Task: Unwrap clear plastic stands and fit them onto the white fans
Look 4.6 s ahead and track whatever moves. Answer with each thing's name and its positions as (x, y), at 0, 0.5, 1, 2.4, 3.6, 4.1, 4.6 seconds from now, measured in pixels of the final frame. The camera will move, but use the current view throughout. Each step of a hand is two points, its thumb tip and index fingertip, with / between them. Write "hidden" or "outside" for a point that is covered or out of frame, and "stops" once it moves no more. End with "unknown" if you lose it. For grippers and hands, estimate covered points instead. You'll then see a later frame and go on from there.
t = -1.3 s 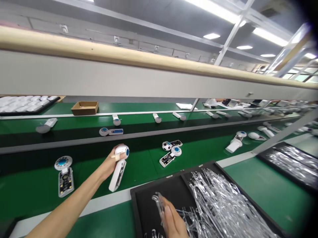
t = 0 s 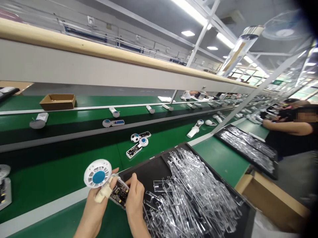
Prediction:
white fan with blue center: (107, 183) (107, 176) hidden outside stops
white fan with blue center: (137, 147) (137, 147) (137, 147) (102, 172) (90, 199) (34, 166) outside
white fan with soccer pattern: (140, 136) (140, 136) (140, 136) (140, 136) (140, 136) (140, 136) (62, 147)
clear plastic stand: (120, 188) (116, 185) hidden outside stops
clear plastic stand: hidden hidden hidden (123, 174) (109, 191) (41, 175) hidden
left hand: (117, 177)/(116, 170) (112, 169)/(110, 168) unknown
right hand: (135, 173)/(124, 187) (127, 170)/(120, 185) (168, 190)/(176, 184) (121, 181)/(126, 163) (127, 175)/(117, 190) (154, 180)/(154, 179) (153, 172)/(148, 169)

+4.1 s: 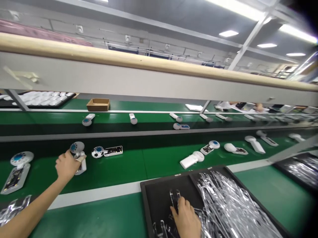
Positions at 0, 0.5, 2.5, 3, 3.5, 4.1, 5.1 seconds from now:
white fan with blue center: (78, 157) (48, 171) hidden hidden hidden hidden hidden
white fan with soccer pattern: (107, 151) (102, 148) (99, 161) (89, 176) (89, 176) (89, 176) hidden
white fan with blue center: (192, 159) (192, 159) (192, 159) (152, 166) (148, 181) (130, 199) (110, 169)
clear plastic stand: (175, 200) (175, 197) (96, 168) hidden hidden hidden hidden
clear plastic stand: hidden hidden (191, 211) (207, 201) (179, 201) (127, 231) (118, 183)
left hand: (89, 154)/(75, 150) (104, 146)/(94, 143) (104, 149)/(93, 145) (166, 167)/(164, 157) (138, 153)/(140, 152) (128, 171)/(136, 160) (117, 166)/(114, 166)
right hand: (179, 204)/(179, 203) (181, 196)/(174, 190) (193, 219)/(188, 212) (209, 206)/(200, 205) (168, 196)/(166, 183) (137, 207)/(145, 183) (163, 216)/(160, 200)

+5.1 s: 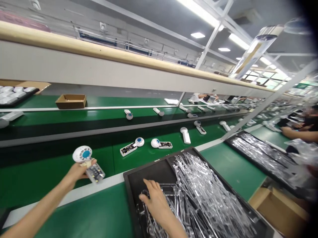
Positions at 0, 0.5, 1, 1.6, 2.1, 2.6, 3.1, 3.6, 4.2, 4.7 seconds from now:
white fan with blue center: (88, 164) (50, 167) (50, 167) (50, 167) (50, 167) hidden hidden hidden hidden hidden
white fan with blue center: (132, 147) (132, 147) (125, 145) (88, 186) (113, 193) (128, 171) (85, 154) (26, 172) stops
white fan with blue center: (161, 143) (161, 143) (161, 143) (161, 143) (161, 143) (161, 143) (161, 143) (114, 151) (105, 174) (110, 181)
clear plastic stand: (95, 173) (68, 163) (68, 163) (68, 163) (68, 163) hidden hidden hidden hidden hidden
clear plastic stand: hidden hidden (144, 169) (105, 191) (130, 193) (138, 177) (88, 159) (29, 178) stops
clear plastic stand: hidden hidden hidden hidden hidden hidden (165, 205) (149, 196) (120, 178) (122, 188)
left hand: (96, 160)/(94, 162) (128, 139)/(124, 136) (131, 140)/(123, 136) (116, 157)/(115, 151) (123, 185)/(120, 175) (126, 169)/(124, 168) (84, 148)/(72, 148) (114, 145)/(108, 147) (115, 152)/(115, 155) (121, 173)/(123, 170)

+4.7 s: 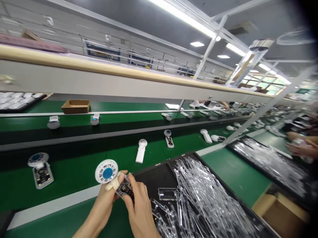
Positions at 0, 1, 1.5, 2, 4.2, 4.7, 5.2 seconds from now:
white fan with blue center: (114, 178) (82, 161) (63, 163) (63, 163) hidden hidden hidden
white fan with blue center: (142, 151) (142, 151) (128, 151) (126, 150) (74, 157) stops
white fan with blue center: (169, 138) (169, 138) (169, 138) (169, 138) (169, 138) (143, 145) (118, 151)
clear plastic stand: (125, 188) (84, 167) (68, 167) (68, 167) hidden hidden hidden
clear plastic stand: hidden outside hidden hidden (78, 162) stops
clear plastic stand: hidden hidden hidden hidden (164, 205) (163, 189) (162, 175)
left hand: (124, 174)/(125, 172) (91, 149)/(78, 145) (132, 149)/(123, 143) (116, 144)/(121, 143) (116, 145)/(108, 140) unknown
right hand: (130, 188)/(130, 173) outside/(173, 236) unknown

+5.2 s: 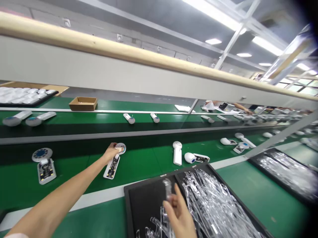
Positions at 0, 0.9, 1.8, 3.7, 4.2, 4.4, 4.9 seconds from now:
white fan with blue center: (115, 161) (110, 200) (98, 158) hidden (39, 165) stops
white fan with blue center: (177, 153) (177, 153) (177, 153) (126, 220) outside outside hidden
black tray of clear stands: (194, 206) (194, 206) (194, 206) hidden outside outside outside
clear plastic stand: (168, 193) (129, 196) (89, 166) hidden (35, 173) stops
left hand: (124, 146)/(120, 144) (122, 191)/(128, 179) (108, 148)/(99, 143) (127, 203)/(123, 192) (118, 202)/(121, 194) (93, 199)/(103, 195) (80, 201)/(92, 194)
right hand: (169, 200)/(172, 186) (126, 219)/(132, 192) (198, 177)/(196, 174) unknown

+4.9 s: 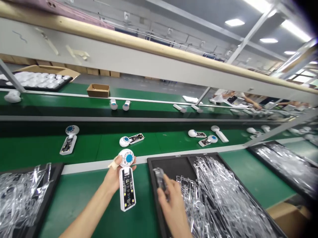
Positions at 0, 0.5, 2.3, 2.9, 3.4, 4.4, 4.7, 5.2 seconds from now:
white fan with blue center: (127, 178) (126, 175) (63, 134) stops
white fan with blue center: (131, 139) (131, 139) (99, 141) (131, 157) (124, 164) (84, 138) stops
white fan with blue center: (197, 134) (197, 134) (197, 134) (197, 134) (197, 134) (197, 134) (156, 133) (134, 130)
clear plastic stand: (160, 182) (127, 185) (66, 138) stops
clear plastic stand: hidden hidden hidden (135, 166) (136, 171) (85, 144) stops
clear plastic stand: hidden hidden hidden hidden hidden (182, 180) (179, 170) (126, 194)
left hand: (124, 156)/(128, 155) (124, 153)/(128, 148) (101, 136)/(92, 134) (139, 145)/(131, 144) (142, 162)/(139, 158) (133, 131)/(126, 129) (149, 132)/(145, 134) (127, 125)/(120, 120)
right hand: (161, 191)/(162, 176) (130, 193)/(136, 172) unknown

